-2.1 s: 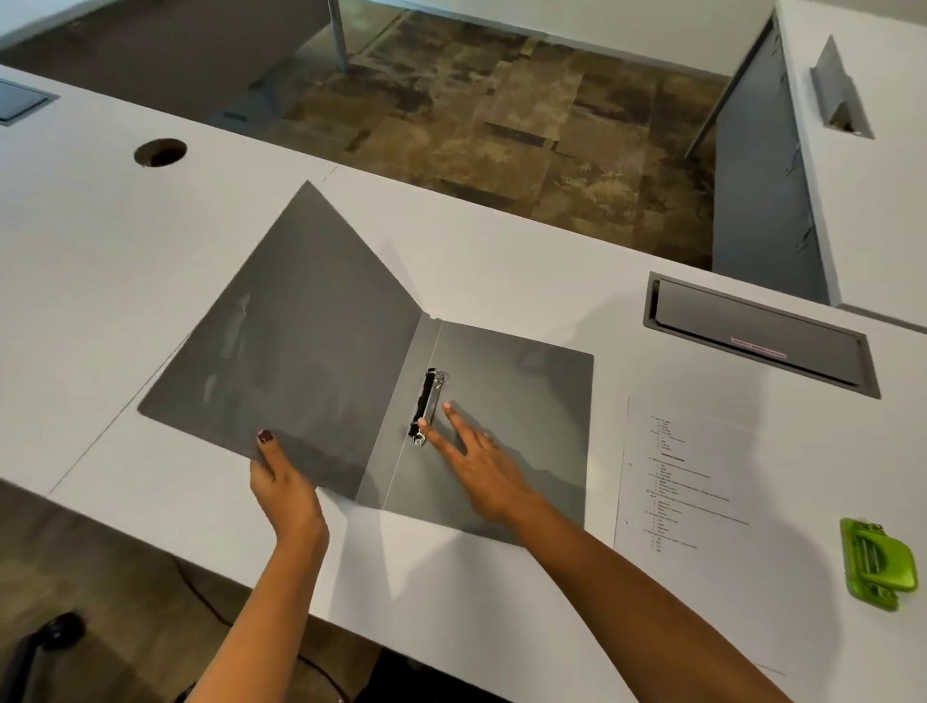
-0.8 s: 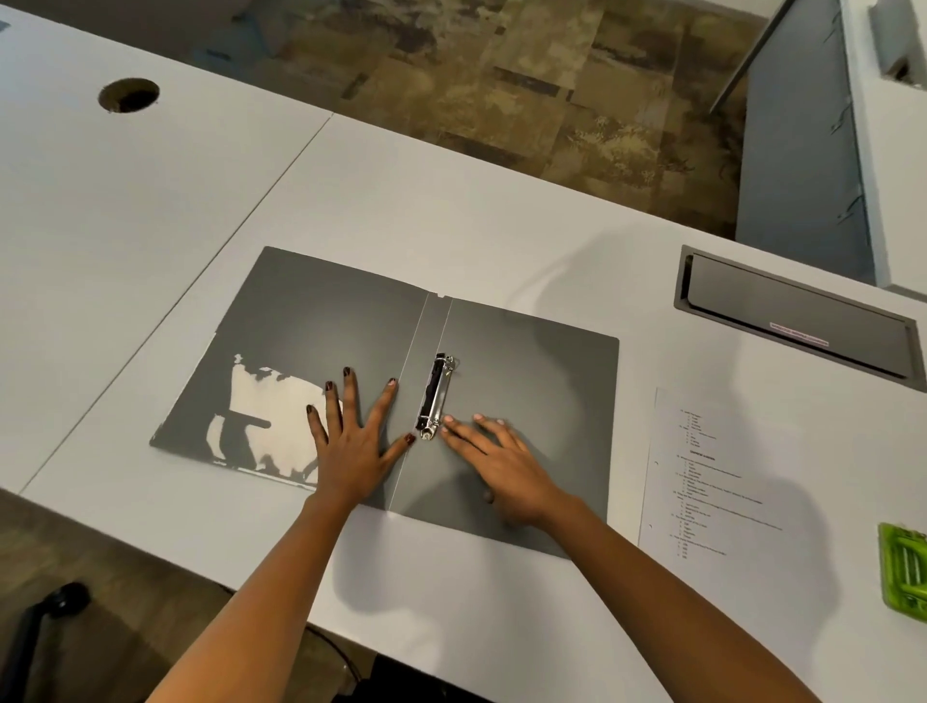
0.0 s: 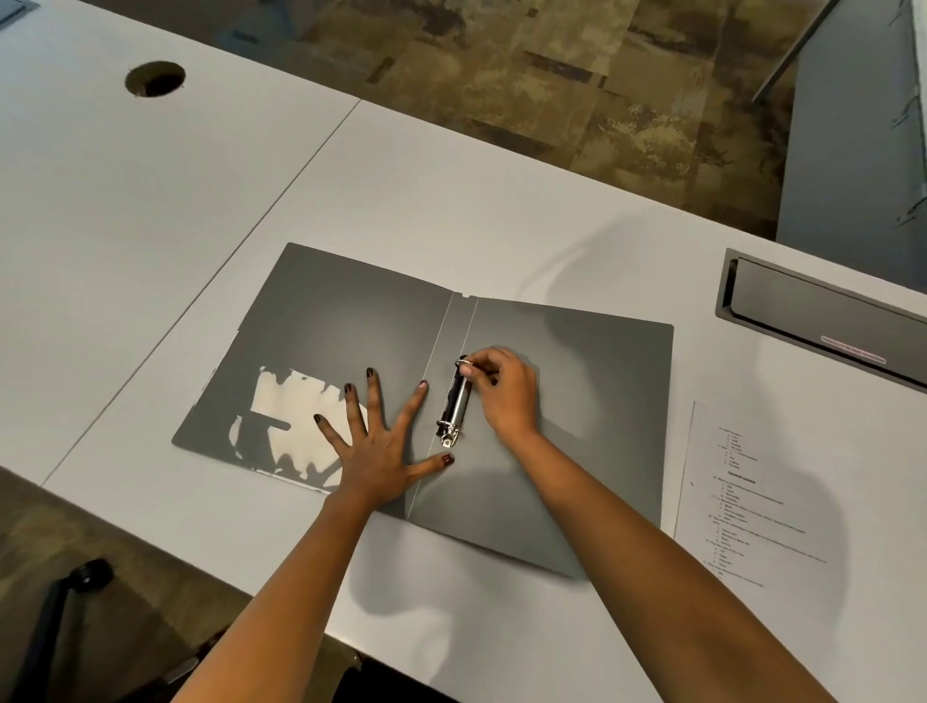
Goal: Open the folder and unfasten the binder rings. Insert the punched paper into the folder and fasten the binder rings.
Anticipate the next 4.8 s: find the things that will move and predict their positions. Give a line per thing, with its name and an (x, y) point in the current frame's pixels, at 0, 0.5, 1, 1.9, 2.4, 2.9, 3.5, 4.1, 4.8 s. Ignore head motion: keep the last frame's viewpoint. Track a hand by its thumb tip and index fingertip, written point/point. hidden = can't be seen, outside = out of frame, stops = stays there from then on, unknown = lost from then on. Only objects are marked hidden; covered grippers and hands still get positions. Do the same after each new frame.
left hand: (452, 454)/(416, 381) (451, 451)/(416, 381) (447, 363)/(456, 347) (456, 367)/(466, 350) (443, 379)/(455, 339) (419, 456)/(411, 408) (482, 487)/(402, 431) (493, 492)/(406, 434) (510, 491)/(441, 441)
right hand: (465, 368)/(467, 365) (478, 378)/(475, 371) (473, 377)/(473, 371) (480, 379)/(477, 374) (484, 384)/(478, 366) (517, 425)/(507, 400) (583, 461)/(577, 437) (845, 608)/(866, 591) (815, 606)/(874, 628)

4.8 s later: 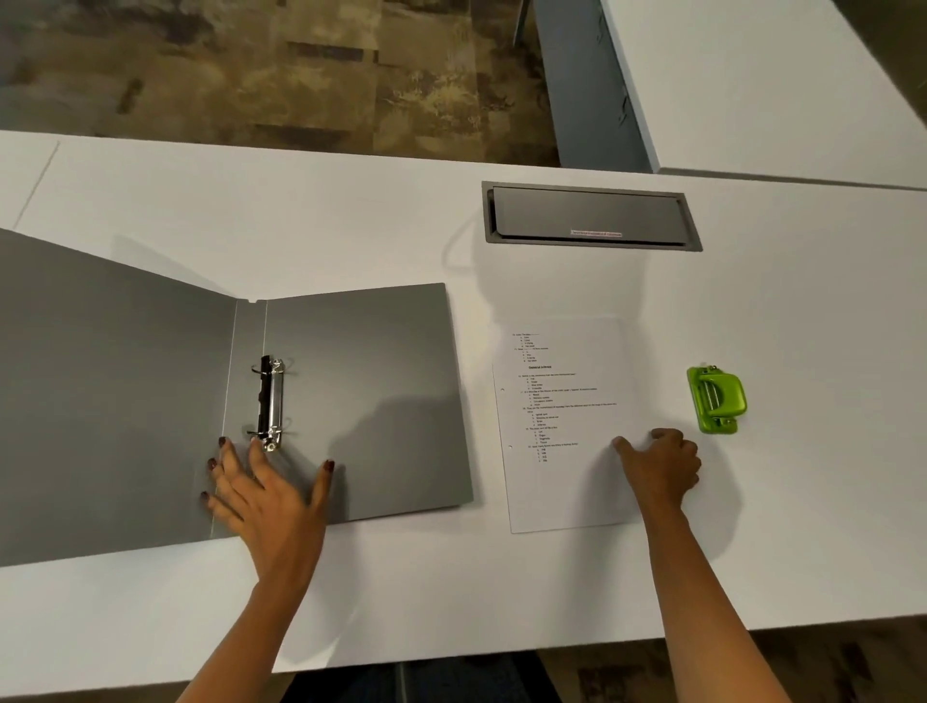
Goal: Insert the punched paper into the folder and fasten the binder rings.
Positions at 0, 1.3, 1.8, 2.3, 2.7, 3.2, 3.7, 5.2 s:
gray ring binder: (240, 409) (240, 409) (240, 409) (240, 409) (240, 409) (237, 408) (224, 410) (219, 411)
punched printed paper sheets: (569, 420) (573, 414) (581, 414) (612, 359) (442, 357) (366, 379) (342, 375) (343, 368)
left hand: (334, 462)/(261, 446) (566, 465)/(519, 417) (559, 465)/(516, 419) (504, 371)/(505, 372) (313, 373)/(340, 378) (293, 450)/(238, 425) (288, 453)/(242, 427) (280, 439)/(260, 432)
right hand: (617, 442)/(659, 438) (613, 445)/(658, 440) (646, 443)/(653, 434) (673, 417)/(683, 400) (525, 386)/(531, 374) (431, 388)/(434, 376) (410, 380)/(413, 367) (405, 365)/(416, 351)

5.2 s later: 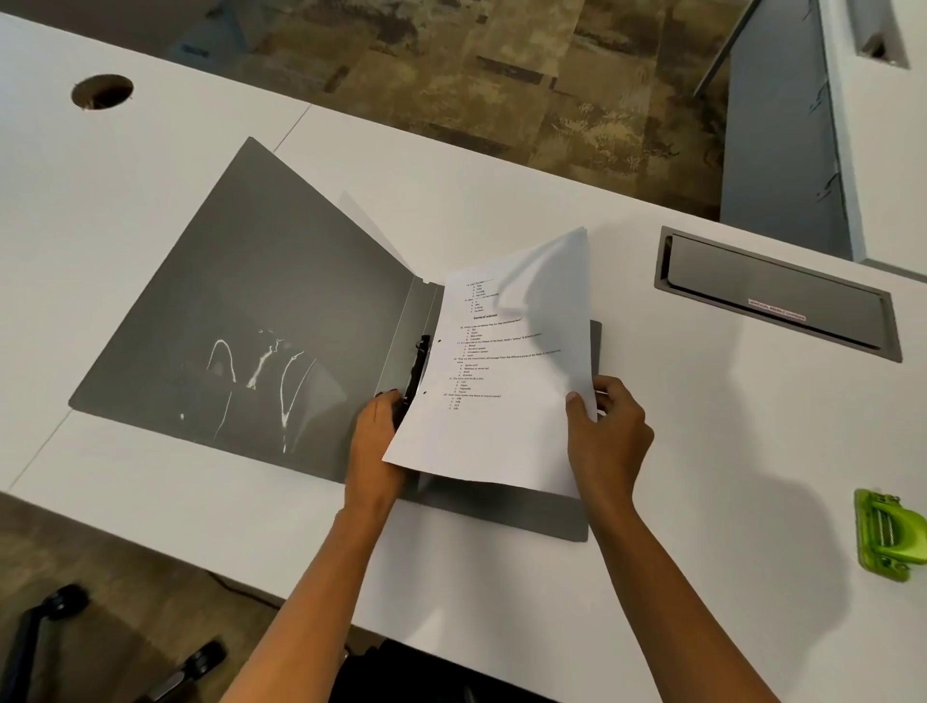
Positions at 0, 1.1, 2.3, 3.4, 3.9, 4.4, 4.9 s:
gray ring binder: (391, 374) (408, 365) stops
punched printed paper sheets: (501, 370) (498, 374) (514, 382) (517, 395) (516, 401) (512, 405) (508, 401)
left hand: (424, 416)/(404, 402) (437, 340)/(426, 357) (452, 351)/(443, 363) (423, 389)/(417, 390) (430, 405)/(424, 411) stops
right hand: (577, 388)/(588, 377) (571, 388)/(580, 377) (588, 396)/(601, 388) (587, 417)/(601, 410) (582, 419)/(595, 411) (576, 419)/(587, 409) (575, 418)/(584, 408)

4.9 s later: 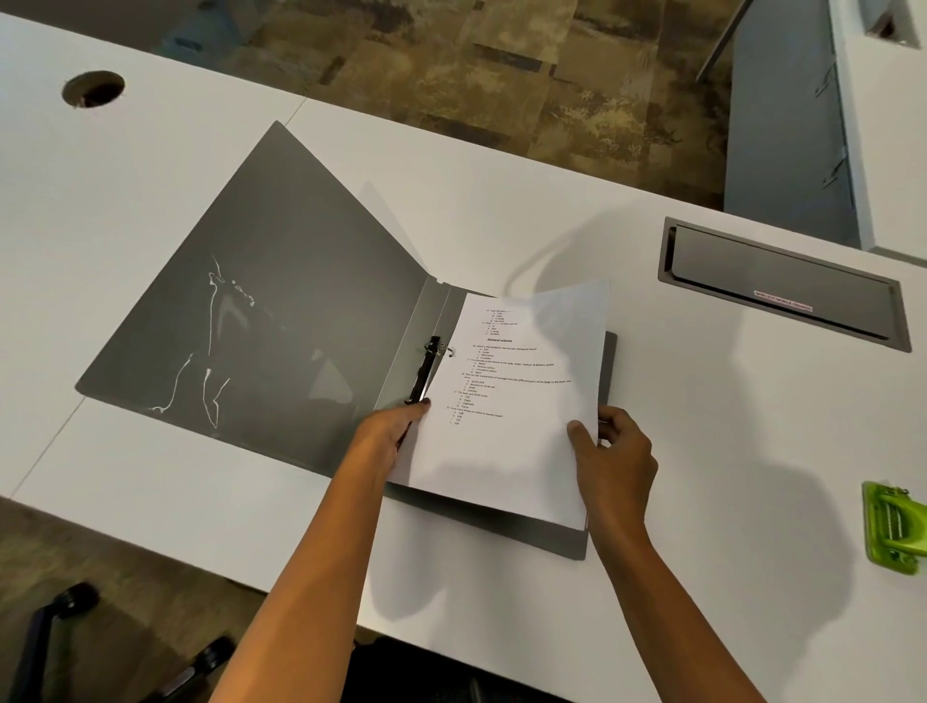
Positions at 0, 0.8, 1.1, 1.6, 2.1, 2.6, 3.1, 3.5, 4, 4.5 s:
punched printed paper sheets: (511, 400) (520, 396) (525, 397) (533, 392) (531, 392) (533, 386) (534, 389) (533, 387) (533, 391) (541, 392)
left hand: (434, 405)/(428, 417) (441, 413)/(440, 419) (444, 417)/(444, 416) (457, 419)/(454, 420) (451, 419)/(454, 419) (454, 416)/(452, 418) (450, 416)/(451, 420) (455, 417)/(451, 423) (451, 418)/(453, 427) (457, 426)/(458, 433)
right hand: (579, 417)/(588, 407) (586, 414)/(597, 403) (590, 414)/(602, 404) (603, 411)/(615, 397) (601, 411)/(613, 397) (605, 404)/(615, 391) (604, 402)/(617, 388) (604, 401)/(616, 388) (595, 402)/(603, 394) (605, 394)/(615, 384)

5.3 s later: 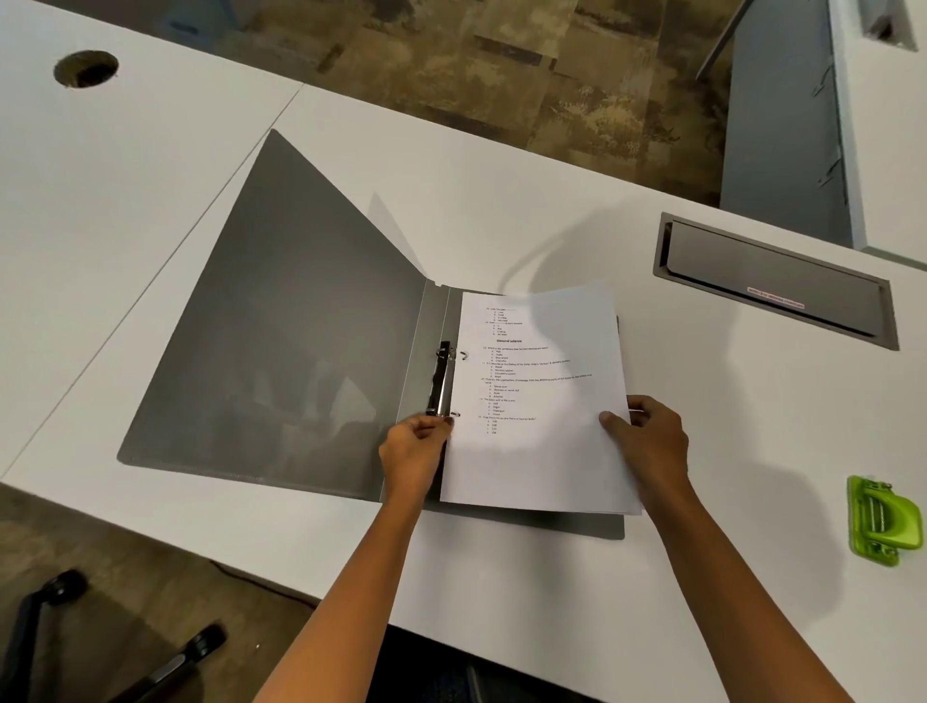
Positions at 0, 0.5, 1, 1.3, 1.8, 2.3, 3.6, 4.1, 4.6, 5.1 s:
gray ring binder: (416, 383) (416, 383) (416, 383) (416, 383) (417, 373) (416, 369) (423, 361) (419, 357) (418, 362) (422, 370)
punched printed paper sheets: (539, 397) (526, 401) (528, 400) (528, 401) (523, 400) stops
left hand: (449, 419)/(445, 421) (438, 414)/(426, 390) (457, 425)/(429, 392) (448, 419)/(430, 378) (423, 363)/(434, 343) (428, 355)/(444, 347) (428, 355)/(447, 350) (429, 363)/(440, 347) (443, 389)/(425, 380) (444, 392)/(432, 393)
right hand: (606, 409)/(619, 400) (581, 420)/(599, 390) (474, 392)/(482, 359) (476, 384)/(482, 361) (472, 355)/(469, 349) (463, 354)/(461, 351) (462, 348)/(460, 349) (459, 364)/(463, 347) (446, 440)/(465, 397) (464, 452)/(475, 396)

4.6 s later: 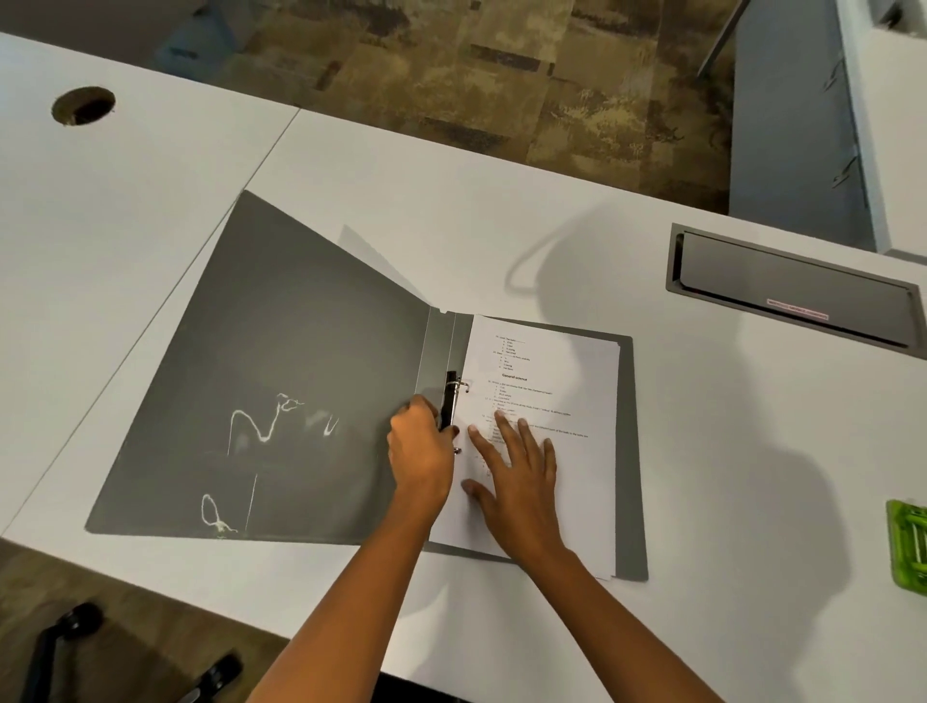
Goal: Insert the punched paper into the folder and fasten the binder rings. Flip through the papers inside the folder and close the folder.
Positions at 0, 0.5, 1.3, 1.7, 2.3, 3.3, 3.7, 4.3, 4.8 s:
left hand: (454, 423)/(434, 414) (455, 425)/(443, 427) (444, 426)/(426, 414) (447, 423)/(433, 416) (462, 424)/(456, 407) (455, 431)/(457, 373) (455, 429)/(458, 373) (467, 445)/(447, 412) (474, 443)/(454, 417)
right hand: (459, 478)/(477, 430) (479, 488)/(487, 429) (482, 484)/(488, 427) (482, 487)/(489, 429) (486, 481)/(490, 429) (461, 431)/(476, 375) (462, 437)/(478, 375) (585, 490)/(624, 476) (615, 481)/(615, 484)

